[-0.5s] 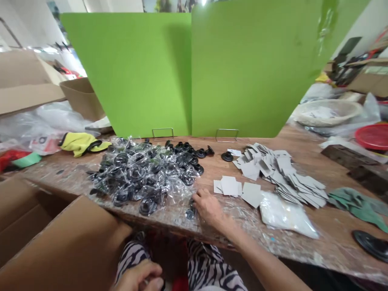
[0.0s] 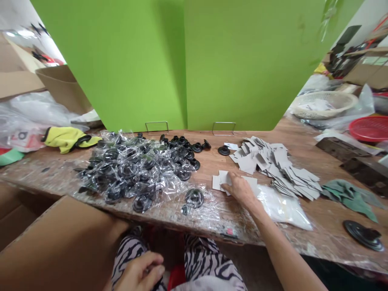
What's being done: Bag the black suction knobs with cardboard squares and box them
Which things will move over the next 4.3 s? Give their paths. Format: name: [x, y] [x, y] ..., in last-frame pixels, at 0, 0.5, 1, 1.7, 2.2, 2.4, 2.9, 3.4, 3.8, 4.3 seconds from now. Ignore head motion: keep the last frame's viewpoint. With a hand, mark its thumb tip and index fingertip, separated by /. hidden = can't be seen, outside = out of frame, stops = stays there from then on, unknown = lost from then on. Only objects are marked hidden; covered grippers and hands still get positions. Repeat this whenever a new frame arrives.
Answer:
bagged black suction knob: [194, 197] [194, 197] [194, 197] [166, 239] [157, 246] [153, 249] [154, 248] [150, 250] [120, 257] [138, 248]
grey cardboard square: [226, 179] [190, 248] [179, 236] hidden hidden hidden hidden hidden [110, 255] hidden
bagged black suction knob: [141, 205] [141, 205] [141, 205] [141, 205] [141, 205] [141, 205] [141, 205] [141, 205] [146, 219] [142, 250]
empty clear plastic bag: [173, 188] [173, 188] [173, 188] [173, 188] [168, 195] [170, 202] [146, 219] [212, 149] stops
left hand: [166, 264]/[168, 262] [193, 222]/[198, 221] [176, 222]/[176, 220] [166, 232]/[163, 227] [151, 250]/[145, 237] [149, 251]/[145, 240] [150, 248]/[145, 240] [142, 253]/[138, 243] [106, 271]/[108, 251] [106, 273]/[123, 241]
right hand: [225, 184]/[227, 178] [202, 247]/[191, 214] [214, 205]/[210, 193] [175, 212]/[171, 208] [178, 194]/[177, 197] [178, 189]/[179, 185] [162, 207]/[160, 204] [155, 200]/[147, 194] [142, 219]/[143, 215] [134, 236]/[131, 241]

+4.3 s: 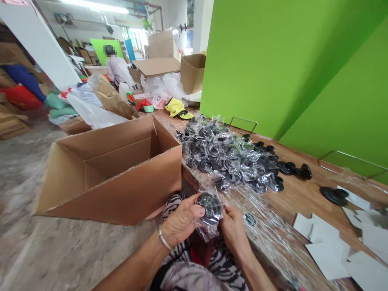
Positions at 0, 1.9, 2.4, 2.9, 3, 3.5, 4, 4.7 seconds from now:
bagged black suction knob: hidden hidden hidden [259, 182] [265, 193] [275, 223] [242, 238] [209, 214]
grey cardboard square: [330, 260] [330, 260] [330, 260] [330, 260] [330, 260] [330, 260] [322, 251] [216, 216]

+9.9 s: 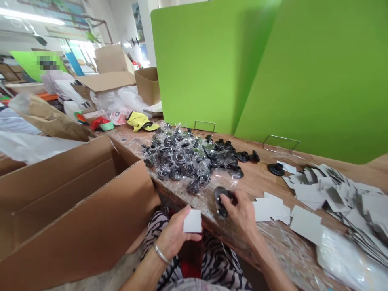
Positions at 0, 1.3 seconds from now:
grey cardboard square: [193, 221] [205, 214]
bagged black suction knob: [223, 199] [198, 214]
left hand: [191, 205]/[199, 211] [194, 210]/[195, 200]
right hand: [219, 194]/[222, 196] [210, 211]/[206, 202]

